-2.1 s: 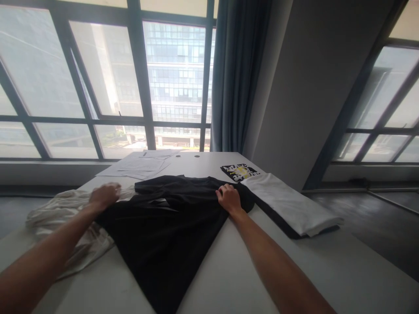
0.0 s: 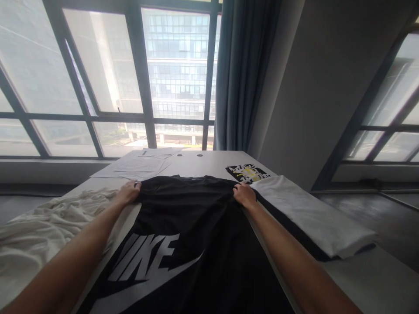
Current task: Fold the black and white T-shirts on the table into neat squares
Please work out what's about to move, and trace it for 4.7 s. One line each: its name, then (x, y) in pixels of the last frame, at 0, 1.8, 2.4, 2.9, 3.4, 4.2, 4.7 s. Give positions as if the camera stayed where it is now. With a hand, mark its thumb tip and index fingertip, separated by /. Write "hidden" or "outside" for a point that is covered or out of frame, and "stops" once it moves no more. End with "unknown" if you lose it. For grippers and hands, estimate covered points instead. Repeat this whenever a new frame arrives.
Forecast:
black Nike T-shirt: (183, 244) (189, 242) (191, 243) (192, 241) (194, 238) stops
left hand: (143, 184)/(138, 180) (180, 173)/(180, 172) (174, 180)/(174, 176) (164, 180)/(164, 174) unknown
right hand: (234, 188)/(235, 187) (203, 198)/(203, 196) (203, 198)/(204, 196) (191, 206)/(187, 204) (191, 203)/(191, 199) stops

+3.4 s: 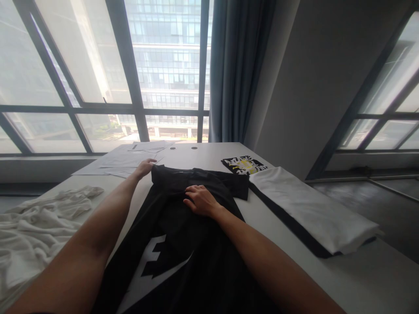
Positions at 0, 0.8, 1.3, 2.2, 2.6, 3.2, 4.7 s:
black Nike T-shirt: (187, 237) (187, 238) (188, 236) (190, 239) (191, 239) (173, 237) (179, 239)

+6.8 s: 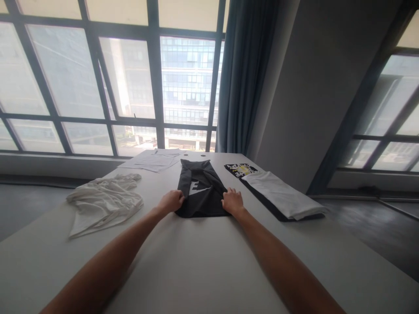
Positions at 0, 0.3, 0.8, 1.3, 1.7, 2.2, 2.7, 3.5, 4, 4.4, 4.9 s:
left hand: (183, 197)/(184, 200) (192, 182)/(193, 185) (192, 212)/(190, 208) (197, 192)/(198, 193) (194, 215)/(194, 206) (183, 212)/(187, 203) (188, 220)/(193, 216) (204, 225)/(204, 215) (206, 215)/(207, 219) (202, 217)/(201, 218) (195, 205)/(193, 195)
right hand: (223, 199)/(224, 197) (224, 193)/(223, 192) (209, 214)/(205, 200) (205, 214)/(205, 211) (198, 200)/(196, 201) (198, 196)/(195, 191) (208, 204)/(211, 203) (211, 198)/(208, 198) (209, 195)/(207, 193) (203, 204)/(202, 203) (205, 204)/(209, 194)

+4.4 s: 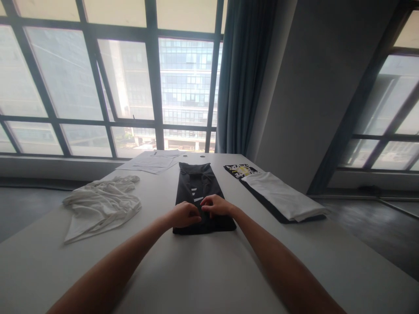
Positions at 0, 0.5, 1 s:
left hand: (200, 220)/(200, 221) (193, 208)/(192, 197) (194, 217)/(195, 203)
right hand: (202, 207)/(201, 205) (204, 207)/(208, 196) (204, 209)/(203, 199)

